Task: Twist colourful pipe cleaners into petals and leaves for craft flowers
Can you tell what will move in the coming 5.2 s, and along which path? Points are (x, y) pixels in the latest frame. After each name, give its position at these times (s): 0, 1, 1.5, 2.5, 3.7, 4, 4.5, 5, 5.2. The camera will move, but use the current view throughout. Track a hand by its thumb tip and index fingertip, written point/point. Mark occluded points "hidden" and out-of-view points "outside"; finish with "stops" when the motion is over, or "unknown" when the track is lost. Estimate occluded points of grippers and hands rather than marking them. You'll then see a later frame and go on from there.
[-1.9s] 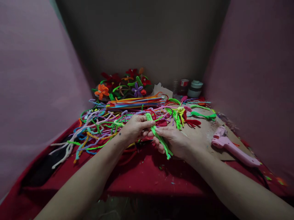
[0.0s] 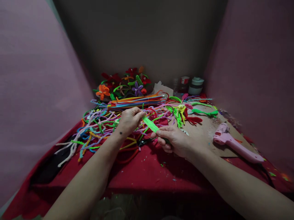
light green pipe cleaner leaf: (154, 128) (153, 124) (155, 123) (155, 121) (150, 127) (152, 128) (151, 126) (152, 118) (153, 120)
left hand: (147, 113)/(144, 118) (155, 118)/(150, 126) (150, 113)/(145, 110) (154, 124)/(155, 124) (156, 125)/(156, 128) (156, 130)/(156, 134) (156, 130)/(159, 134) (157, 122)/(155, 124) (159, 125)/(158, 124)
right hand: (156, 133)/(154, 137) (157, 128)/(155, 134) (158, 129)/(160, 135) (164, 118)/(164, 124) (160, 130)/(158, 135) (163, 127)/(162, 131) (160, 135)/(165, 138) (158, 128)/(156, 132) (157, 130)/(156, 133)

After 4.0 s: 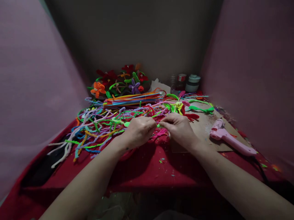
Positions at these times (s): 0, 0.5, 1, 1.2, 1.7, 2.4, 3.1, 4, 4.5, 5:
light green pipe cleaner leaf: (149, 125) (149, 123) (149, 115) (151, 117) (154, 118) (154, 125) (153, 126) (154, 125) (154, 127) (157, 136)
left hand: (154, 127)/(154, 131) (154, 127)/(156, 130) (155, 118)/(153, 122) (157, 122)/(156, 121) (159, 125)/(158, 123) (157, 122)/(153, 125) (151, 116)/(149, 118) (146, 106)/(145, 113) (152, 116)/(150, 119) (156, 123)/(156, 122)
right hand: (161, 124)/(160, 128) (158, 132)/(163, 135) (156, 125)/(154, 129) (155, 127)/(154, 130) (155, 125)/(159, 131) (154, 128)/(157, 134) (152, 130)/(156, 136) (155, 132)/(160, 137) (153, 131)/(156, 136) (155, 127)/(154, 130)

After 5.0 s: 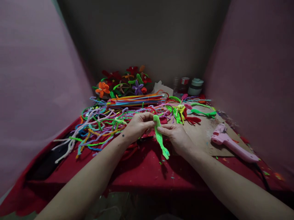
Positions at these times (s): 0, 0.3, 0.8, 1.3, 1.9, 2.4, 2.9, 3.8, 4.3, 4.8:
light green pipe cleaner leaf: (159, 137) (159, 138) (159, 139) (158, 139) (160, 141) (161, 141) (160, 136) (153, 124) (152, 118) (160, 111)
left hand: (158, 124)/(158, 124) (157, 126)/(158, 125) (158, 125)/(159, 125) (160, 124)/(159, 125) (157, 119)/(156, 122) (159, 125)/(159, 130) (160, 123)/(158, 127) (152, 113)/(151, 117) (160, 121)/(156, 124) (159, 121)/(158, 127)
right hand: (157, 129)/(156, 131) (156, 130)/(158, 134) (156, 131)/(158, 135) (156, 130)/(155, 134) (154, 132)/(153, 135) (155, 133)/(154, 135) (155, 133)/(155, 135) (154, 129)/(154, 138) (156, 131)/(153, 136) (162, 121)/(159, 127)

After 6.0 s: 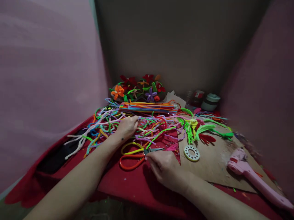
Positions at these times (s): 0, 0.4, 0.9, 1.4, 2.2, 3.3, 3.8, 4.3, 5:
red pipe cleaner: (163, 121) (163, 121) (163, 121) (163, 121) (153, 122) (159, 108) (173, 113) (168, 119) (171, 119)
left hand: (139, 121)/(139, 123) (144, 122)/(143, 110) (143, 128)/(148, 126) (143, 126)/(145, 126) (145, 131)/(148, 129) (157, 122)/(158, 125) (168, 117)/(170, 119) (175, 121)/(172, 124) (166, 113)/(165, 114)
right hand: (149, 160)/(147, 166) (149, 164)/(148, 166) (149, 164)/(149, 166) (151, 165)/(147, 167) (154, 137)/(150, 135) (168, 122)/(166, 124) (176, 123)/(172, 124) (170, 132)/(168, 137) (172, 131)/(169, 135)

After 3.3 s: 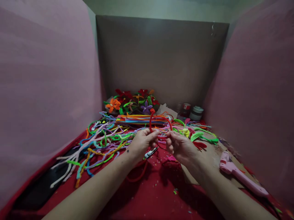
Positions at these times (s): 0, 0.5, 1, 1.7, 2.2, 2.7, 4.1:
red pipe cleaner: (162, 120) (178, 124) (176, 129) (178, 130) (177, 131) (176, 129) (177, 136)
left hand: (162, 133)/(161, 136) (169, 128)/(171, 130) (175, 131)/(173, 134) (168, 125)/(166, 126) (173, 136)/(172, 136) (174, 135)/(171, 136) (173, 135)/(168, 137)
right hand: (171, 133)/(169, 134) (177, 133)/(173, 134) (172, 141)/(171, 146) (174, 140)/(171, 145) (175, 141)/(172, 144) (174, 142)/(173, 142) (170, 145)/(172, 148)

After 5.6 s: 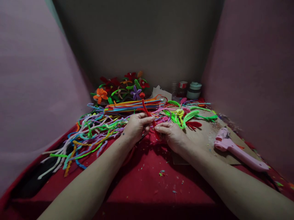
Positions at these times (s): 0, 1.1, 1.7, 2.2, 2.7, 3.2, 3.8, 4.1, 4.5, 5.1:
red pipe cleaner: (153, 122) (157, 123) (157, 122) (155, 124) (156, 123) (154, 125) (155, 122) (154, 120) (154, 128) (157, 124)
left hand: (156, 118)/(152, 121) (158, 126)/(156, 128) (155, 124)/(153, 128) (154, 129)/(152, 132) (156, 123)/(156, 120) (157, 127)/(157, 126) (158, 125)/(156, 126) (157, 127)/(154, 130) (157, 124)/(152, 129) (158, 122)/(157, 127)
right hand: (155, 128)/(157, 130) (159, 132)/(163, 134) (157, 131)/(163, 133) (157, 132)/(159, 136) (159, 124)/(158, 127) (157, 129)/(157, 133) (158, 127)/(157, 132) (160, 123)/(152, 121) (156, 128)/(154, 133) (159, 125)/(161, 127)

